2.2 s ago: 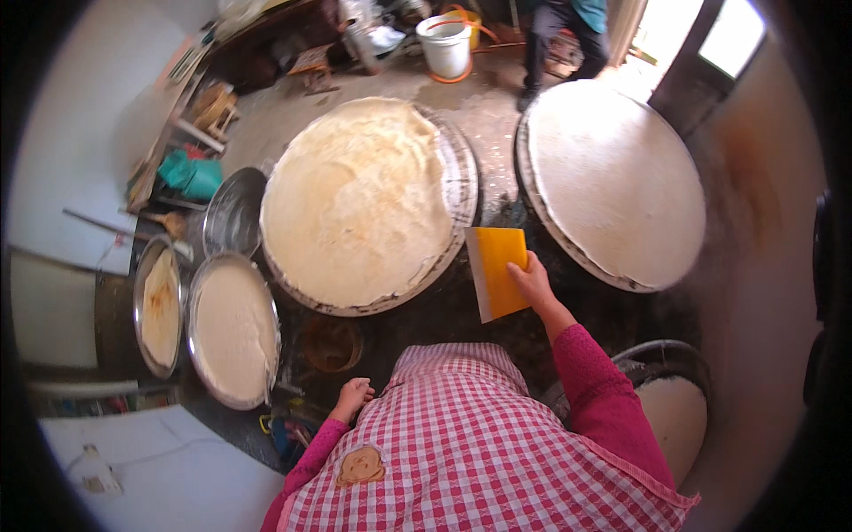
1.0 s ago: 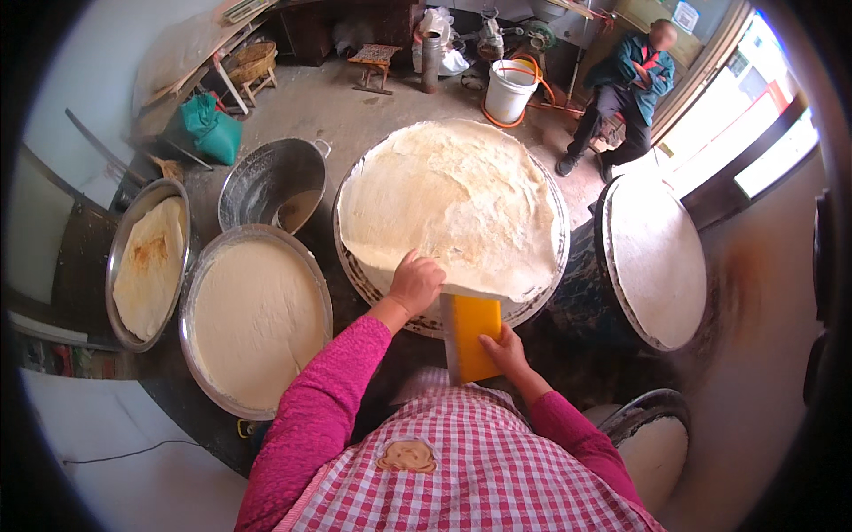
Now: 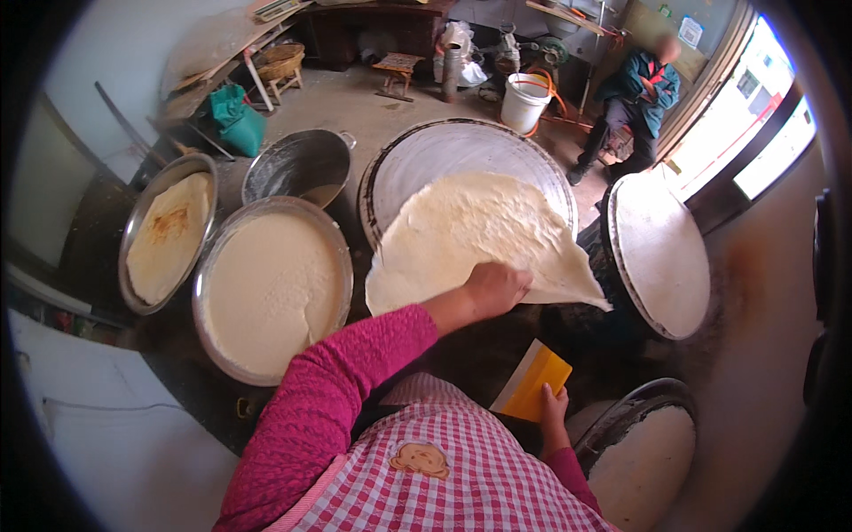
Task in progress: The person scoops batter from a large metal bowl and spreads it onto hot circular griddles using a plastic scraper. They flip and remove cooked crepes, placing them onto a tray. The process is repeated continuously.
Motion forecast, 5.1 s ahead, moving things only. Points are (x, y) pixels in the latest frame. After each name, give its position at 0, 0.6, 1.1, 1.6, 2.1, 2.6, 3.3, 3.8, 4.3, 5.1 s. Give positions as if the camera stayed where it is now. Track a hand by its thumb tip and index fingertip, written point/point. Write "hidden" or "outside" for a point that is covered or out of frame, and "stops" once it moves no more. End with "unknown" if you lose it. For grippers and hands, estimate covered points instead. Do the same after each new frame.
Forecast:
yellow plastic scraper: (532, 382) (514, 411) (470, 406) (447, 405) (409, 444) (386, 430) (373, 428) (383, 439) (414, 440) (446, 430)
large cooked crepe: (477, 243) (429, 293) (197, 236) (103, 232) (107, 220) (122, 207) (175, 242) (189, 248) (176, 243) (160, 239)
left hand: (523, 289)/(517, 286) (461, 148)/(456, 141) (100, 106)/(109, 98) (67, 133)/(74, 128) (76, 129)/(78, 123) (93, 256)/(97, 251) (144, 285)/(144, 280) (153, 300)/(154, 295) (150, 304)/(148, 302) (161, 305)/(156, 304)
right hand: (546, 385)/(549, 380) (528, 411)/(529, 403) (486, 410)/(490, 401) (461, 406)/(466, 399) (432, 438)/(439, 434) (393, 427)/(405, 424) (378, 428)/(391, 425) (390, 439)/(400, 435) (423, 438)/(429, 435) (461, 425)/(463, 424)

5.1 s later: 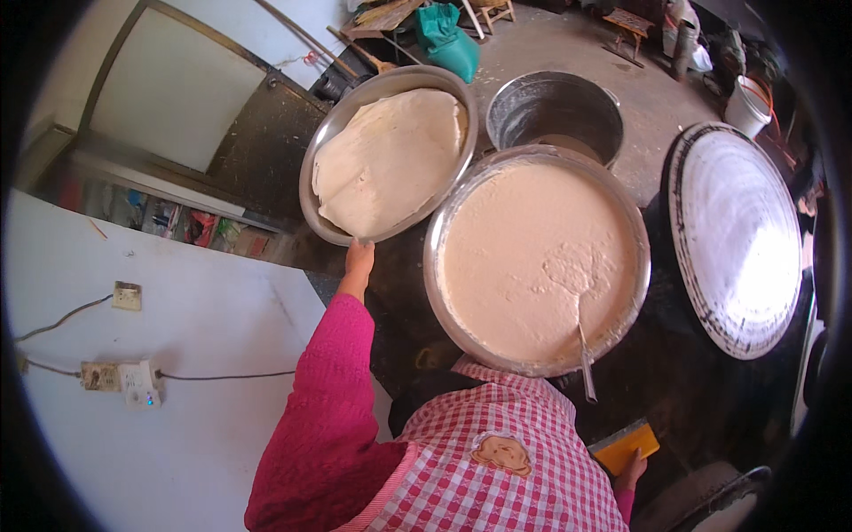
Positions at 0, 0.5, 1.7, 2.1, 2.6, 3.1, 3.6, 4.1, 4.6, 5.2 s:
yellow plastic scraper: (624, 447) (590, 456) (567, 455) (565, 464) (615, 443) (595, 378) (556, 362) (560, 368) stops
large cooked crepe: (389, 161) (387, 164) (406, 171) (391, 156) stops
metal ladle: (584, 352) (584, 352) (584, 352) (584, 352) (584, 352) (584, 352) (584, 352) (548, 334) (549, 311) (541, 310)
left hand: (371, 241)/(359, 236) (372, 202)/(360, 189) (354, 172)/(346, 162) (401, 168)/(399, 153) (561, 370)/(565, 374) (557, 411)/(557, 406) (526, 406)/(528, 403) (548, 323)/(546, 339) (546, 317)/(543, 320) (523, 318)/(525, 320)
right hand: (641, 448)/(639, 445) (601, 449)/(601, 452) (587, 467)/(591, 466) (582, 472)/(585, 477) (618, 445)/(621, 448) (590, 387)/(593, 387) (541, 373)/(539, 374) (574, 411)/(569, 403) outside outside

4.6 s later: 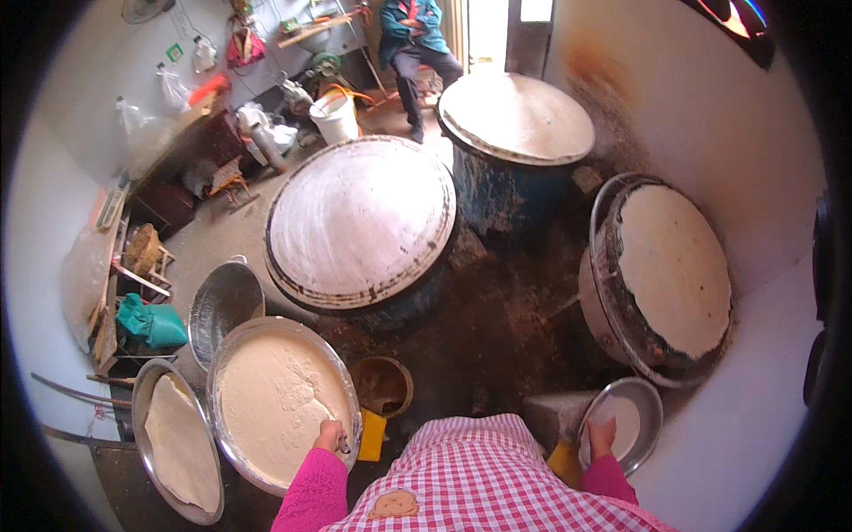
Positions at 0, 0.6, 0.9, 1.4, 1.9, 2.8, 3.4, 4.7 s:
yellow plastic scraper: (371, 435) (371, 435) (371, 435) (371, 435) (371, 435) (423, 391) (463, 353) (577, 176)
metal ladle: (330, 419) (300, 431) (311, 429) (327, 420) (346, 410) (353, 397) (353, 397) hidden
left hand: (339, 422)/(341, 425) (310, 444)/(312, 443) (322, 441)/(323, 440) (350, 430)/(338, 417) (378, 422)/(357, 412) (375, 465)/(381, 461) (461, 376)/(466, 374) (471, 225)/(477, 226)
right hand: (594, 420)/(611, 417) (615, 435)/(614, 435) (635, 438)/(631, 435) (600, 438)/(605, 435) (602, 390)/(602, 387) (539, 387)/(544, 388) (494, 354)/(477, 332) (589, 186)/(589, 190)

